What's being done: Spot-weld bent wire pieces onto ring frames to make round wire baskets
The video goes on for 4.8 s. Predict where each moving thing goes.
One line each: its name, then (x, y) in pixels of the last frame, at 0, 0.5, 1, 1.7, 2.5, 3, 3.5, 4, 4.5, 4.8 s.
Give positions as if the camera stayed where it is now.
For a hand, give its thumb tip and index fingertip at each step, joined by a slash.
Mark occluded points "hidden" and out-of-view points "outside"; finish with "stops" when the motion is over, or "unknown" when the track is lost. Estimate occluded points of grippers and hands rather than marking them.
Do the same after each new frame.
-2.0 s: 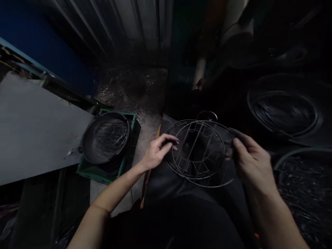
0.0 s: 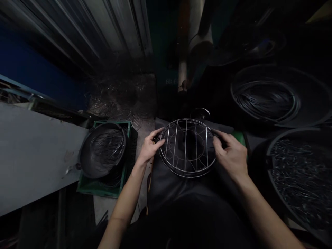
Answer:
round wire basket frame: (187, 147) (189, 147) (189, 148) (191, 141) (192, 138) (195, 139) (195, 135) (195, 131) (188, 118) (187, 108)
small bent wire piece: hidden hidden hidden hidden hidden hidden hidden (205, 134) (187, 120) (185, 109)
left hand: (166, 139)/(164, 128) (166, 141)/(166, 132) (167, 143)/(165, 134) (176, 154)/(168, 137) (179, 149)/(170, 126) (186, 143)/(187, 125) (184, 140)/(184, 123) (182, 136)/(185, 122) (179, 126)/(180, 112) (179, 118)/(179, 104)

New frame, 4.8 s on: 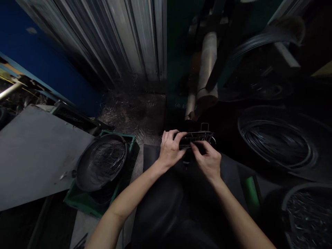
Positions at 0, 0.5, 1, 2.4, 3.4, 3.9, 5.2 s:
round wire basket frame: (193, 139) (193, 132) (193, 129) (194, 127) (190, 127) (189, 159) (193, 136)
small bent wire piece: (191, 140) (193, 133) (194, 130) (194, 128) hidden hidden hidden
left hand: (183, 147)/(185, 134) (186, 140)/(188, 128) (186, 136)/(189, 125) (186, 133)/(187, 121) (176, 135)/(167, 122) (176, 161)/(181, 146) (184, 143)/(187, 130)
right hand: (192, 144)/(192, 145) (195, 137)/(194, 138) (195, 135)/(195, 134) (195, 132)/(194, 132) (302, 224)/(316, 239) unknown

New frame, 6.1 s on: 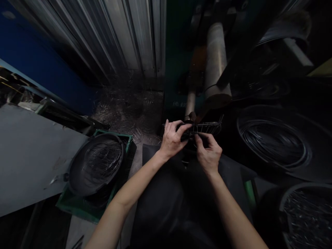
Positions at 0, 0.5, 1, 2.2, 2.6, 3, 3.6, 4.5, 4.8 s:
round wire basket frame: (194, 129) (194, 128) (197, 127) (193, 141) (193, 142) (194, 136) (194, 131) (197, 127) (197, 128)
small bent wire piece: hidden hidden hidden hidden (200, 142) (195, 138) (195, 132) (196, 128) hidden
left hand: (187, 137)/(190, 125) (186, 134)/(190, 123) (189, 133)/(190, 122) (181, 148)/(181, 133) (184, 147)/(189, 134) (184, 143)/(189, 130) (186, 137)/(189, 125) (188, 132)/(189, 122) (187, 141)/(180, 120)
right hand: (196, 137)/(196, 136) (196, 134)/(195, 133) (196, 133)/(194, 132) (316, 213)/(314, 213) (199, 144)/(199, 145) (196, 142)/(195, 142) (196, 138)/(195, 137) (196, 134)/(195, 133) (236, 157)/(240, 149)

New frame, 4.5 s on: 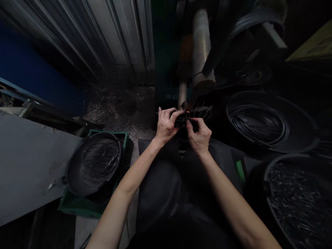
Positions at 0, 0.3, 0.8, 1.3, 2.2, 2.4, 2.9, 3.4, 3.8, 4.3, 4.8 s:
round wire basket frame: (189, 116) (189, 116) (180, 118) (184, 130) (189, 129) (193, 130) (187, 129) (188, 124) (186, 121) (188, 118) (186, 115)
small bent wire piece: hidden hidden hidden hidden hidden hidden (190, 129) (189, 124) (188, 122) (189, 120) (188, 116)
left hand: (181, 122)/(181, 111) (181, 130)/(173, 110) (167, 127)/(160, 115) (172, 136)/(174, 122) (179, 137)/(178, 122) (179, 136)/(181, 122) (180, 135)/(185, 122) (181, 133)/(184, 120) (180, 129)/(185, 118) (182, 126)/(183, 116) (182, 123)/(182, 113)
right hand: (189, 121)/(188, 121) (225, 138)/(228, 131) (272, 184)/(267, 188) (278, 166)/(275, 161) (295, 202)/(287, 195) (294, 180)/(294, 183) (192, 131)/(191, 132) (190, 128)/(190, 130) (190, 125)/(189, 126) (190, 121)/(190, 123) (190, 118)/(190, 120)

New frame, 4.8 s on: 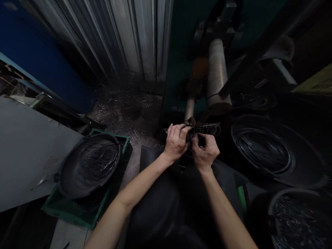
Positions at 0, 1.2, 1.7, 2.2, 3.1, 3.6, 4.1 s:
round wire basket frame: (194, 131) (192, 133) (186, 136) (194, 146) (194, 142) (196, 138) (194, 137)
left hand: (188, 138)/(190, 128) (184, 145)/(176, 126) (167, 145)/(166, 130) (174, 152)/(182, 138) (179, 147)/(189, 137) (180, 144)/(191, 134) (181, 142)/(190, 131)
right hand: (198, 135)/(196, 137) (244, 167)/(247, 161) unknown

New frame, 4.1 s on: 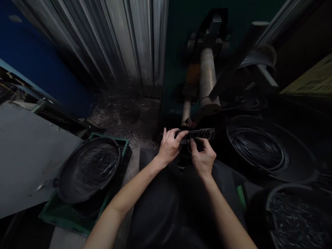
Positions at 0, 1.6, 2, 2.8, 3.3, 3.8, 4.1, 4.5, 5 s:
round wire basket frame: (191, 136) (187, 133) (185, 134) (193, 168) (190, 154) (195, 154) (195, 149) (193, 144) (192, 137)
small bent wire piece: hidden hidden hidden hidden hidden hidden (211, 159) (197, 145) (193, 139)
left hand: (179, 141)/(187, 131) (175, 144)/(164, 126) (171, 143)/(164, 129) (176, 166)/(188, 154) (176, 159)/(181, 143) (182, 155)/(188, 142) (183, 153)/(192, 141) (180, 150)/(190, 138) (177, 144)/(186, 133)
right hand: (192, 140)/(193, 140) (273, 197)/(274, 200) (272, 228)/(285, 231) unknown

